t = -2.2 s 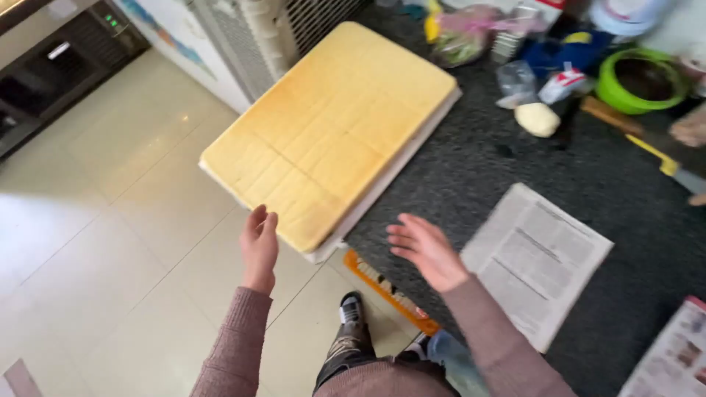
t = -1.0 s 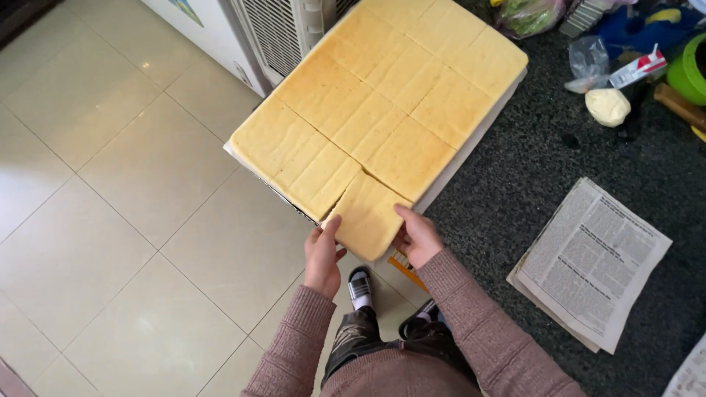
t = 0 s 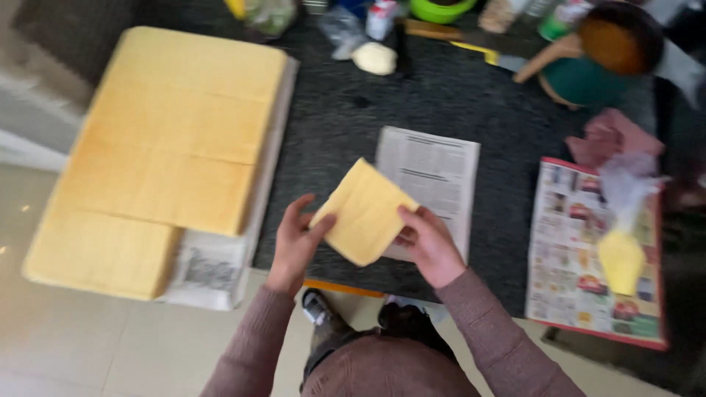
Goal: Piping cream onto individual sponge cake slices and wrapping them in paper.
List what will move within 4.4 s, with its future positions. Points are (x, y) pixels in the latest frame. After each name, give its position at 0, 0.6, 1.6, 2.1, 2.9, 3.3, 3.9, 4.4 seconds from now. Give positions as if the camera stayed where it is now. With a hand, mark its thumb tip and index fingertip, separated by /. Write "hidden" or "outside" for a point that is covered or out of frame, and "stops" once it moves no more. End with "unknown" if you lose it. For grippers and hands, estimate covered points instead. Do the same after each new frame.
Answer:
square sponge cake slice: (364, 212) (427, 202) stops
piping bag of yellow cream: (622, 237) (622, 237) (622, 237) (622, 237) (622, 237) (622, 237) (642, 245) outside
left hand: (333, 218)/(310, 197) (401, 206)/(387, 181) (391, 203)/(376, 184) (389, 206)/(379, 181) (396, 229)/(404, 214) (406, 230)/(398, 231) (484, 230)/(482, 221) (667, 241)/(658, 247)
right hand: (395, 205)/(399, 205) (455, 194)/(461, 198) (468, 205)/(475, 210) (456, 209)/(462, 205) (474, 216)/(476, 212) (544, 233)/(526, 240) (634, 212)/(640, 204) outside/(641, 177)

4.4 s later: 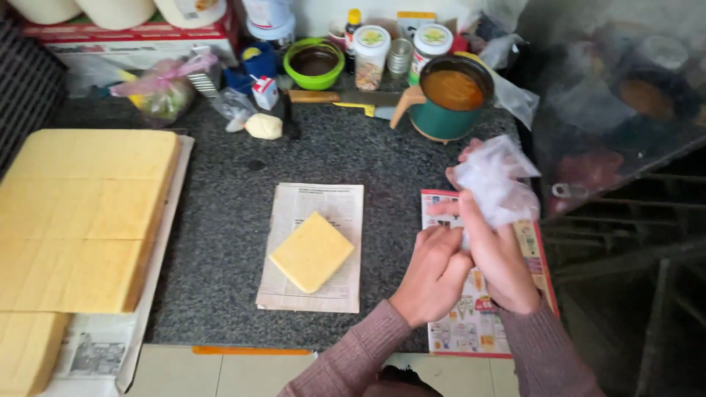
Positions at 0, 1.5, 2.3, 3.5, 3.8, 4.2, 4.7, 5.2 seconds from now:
piping bag of yellow cream: (491, 215) (355, 263) (269, 260) (255, 277) (263, 272) (252, 242) (234, 244) (237, 244)
left hand: (467, 254)/(466, 261) (370, 285)/(373, 210) (235, 217)/(271, 245) (177, 249)/(229, 283) (188, 239)/(228, 275) (194, 212)/(223, 240) (176, 210)/(202, 239) (182, 213)/(209, 240)
right hand: (458, 190)/(425, 201) (379, 231)/(376, 244) (338, 252)/(340, 224) (356, 270)/(352, 273) (345, 268)/(343, 268) (319, 255)/(314, 233) (302, 254)/(302, 240) (318, 262)/(322, 225)

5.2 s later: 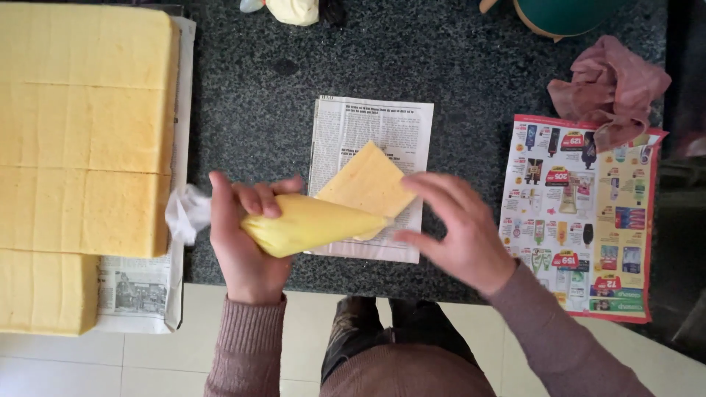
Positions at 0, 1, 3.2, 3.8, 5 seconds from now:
piping bag of yellow cream: (293, 224) (339, 160) (328, 228) (284, 217) (403, 242)
left hand: (208, 178)/(253, 217) (333, 141)/(354, 176) (279, 233)/(319, 208) (271, 194)/(298, 211) (398, 211)/(403, 136)
right hand: (391, 232)/(399, 185) (431, 207)/(452, 151) (440, 210)/(459, 147) (442, 209)/(461, 147) (415, 295)/(415, 184)

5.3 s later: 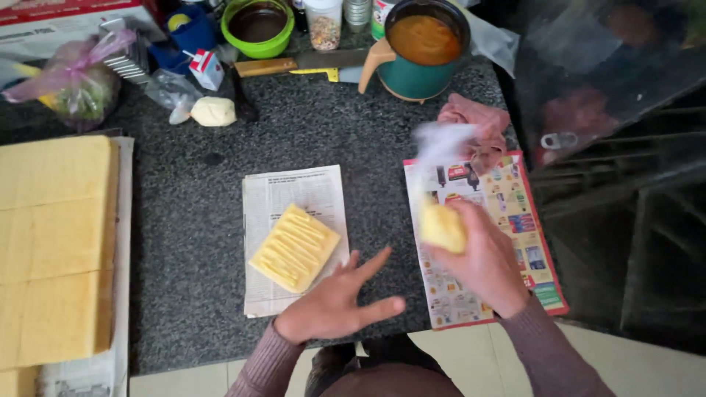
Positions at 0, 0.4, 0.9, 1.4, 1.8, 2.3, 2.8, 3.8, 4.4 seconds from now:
piping bag of yellow cream: (442, 215) (460, 214) stops
dark bottle with yellow cap: (300, 14) (300, 14) (300, 14) (300, 14) outside (267, 47) (279, 164) (279, 172) (279, 172)
left hand: (400, 295)/(389, 240) (285, 233)/(282, 201) (258, 71)/(254, 48) outside outside (253, 25)/outside (275, 155)/(262, 135) (264, 209)/(249, 183) (276, 293)/(276, 292)
right hand: (427, 250)/(446, 209) (441, 236)/(471, 205) (375, 254)/(397, 217) (388, 247)/(395, 227) (392, 250)/(398, 226) (366, 254)/(394, 209) (326, 288)/(327, 273) (319, 284)/(323, 284) (311, 292)/(313, 283)

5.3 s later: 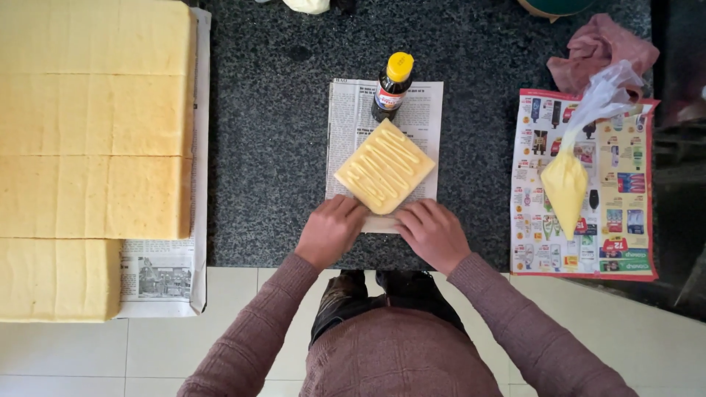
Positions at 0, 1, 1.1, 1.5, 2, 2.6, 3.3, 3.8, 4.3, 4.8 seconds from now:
square sponge cake slice: (384, 167) (384, 165) (384, 166) (385, 162) (389, 160) (389, 160) (389, 155) (390, 151) (389, 143) (388, 135)
left hand: (362, 215)/(362, 213) (361, 216)/(364, 213) (362, 211)/(365, 206) (376, 195)/(367, 188) (382, 178)/(365, 166) (381, 176)/(366, 162) (380, 169)/(366, 156) (381, 157)/(366, 144) (382, 144)/(367, 129) (383, 126)/(366, 114)
right hand: (395, 220)/(400, 211) (399, 217)/(402, 218) (401, 211)/(402, 209) (405, 193)/(410, 194) (403, 178)/(415, 182) (402, 175)/(412, 179) (402, 166)/(412, 171) (402, 155)/(413, 160) (402, 139)/(415, 142) (401, 123)/(413, 126)

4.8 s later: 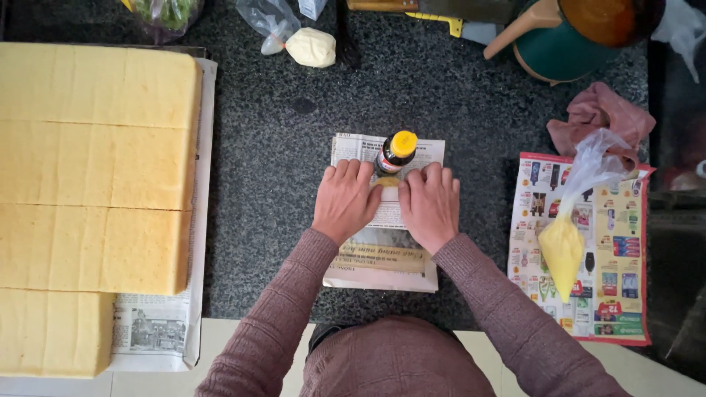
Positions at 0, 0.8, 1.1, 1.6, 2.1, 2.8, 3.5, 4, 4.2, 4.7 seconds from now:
dark bottle with yellow cap: (395, 156) (395, 153) (360, 132) (227, 77) (234, 75) stops
black-and-white newspaper sheet: (387, 190) (385, 189) (381, 187) (383, 182) (385, 180) (386, 179) (387, 177) (385, 174) stops
left hand: (382, 189)/(367, 177) (410, 175)/(379, 123) (382, 138)/(353, 115) (257, 76)/(218, 63) (379, 163)/(364, 161) (380, 159)/(366, 163) (389, 155)/(379, 153) (395, 205)/(396, 168) (388, 205)/(395, 167) (393, 201)/(392, 165)
right hand: (400, 186)/(412, 189) (400, 183)/(405, 189) (396, 176)/(405, 187) (395, 175)/(405, 188) (396, 172)/(405, 185) (395, 160)/(404, 170) (391, 161)/(401, 163) (390, 157)/(401, 157) (390, 152)/(407, 146) (387, 202)/(380, 148)

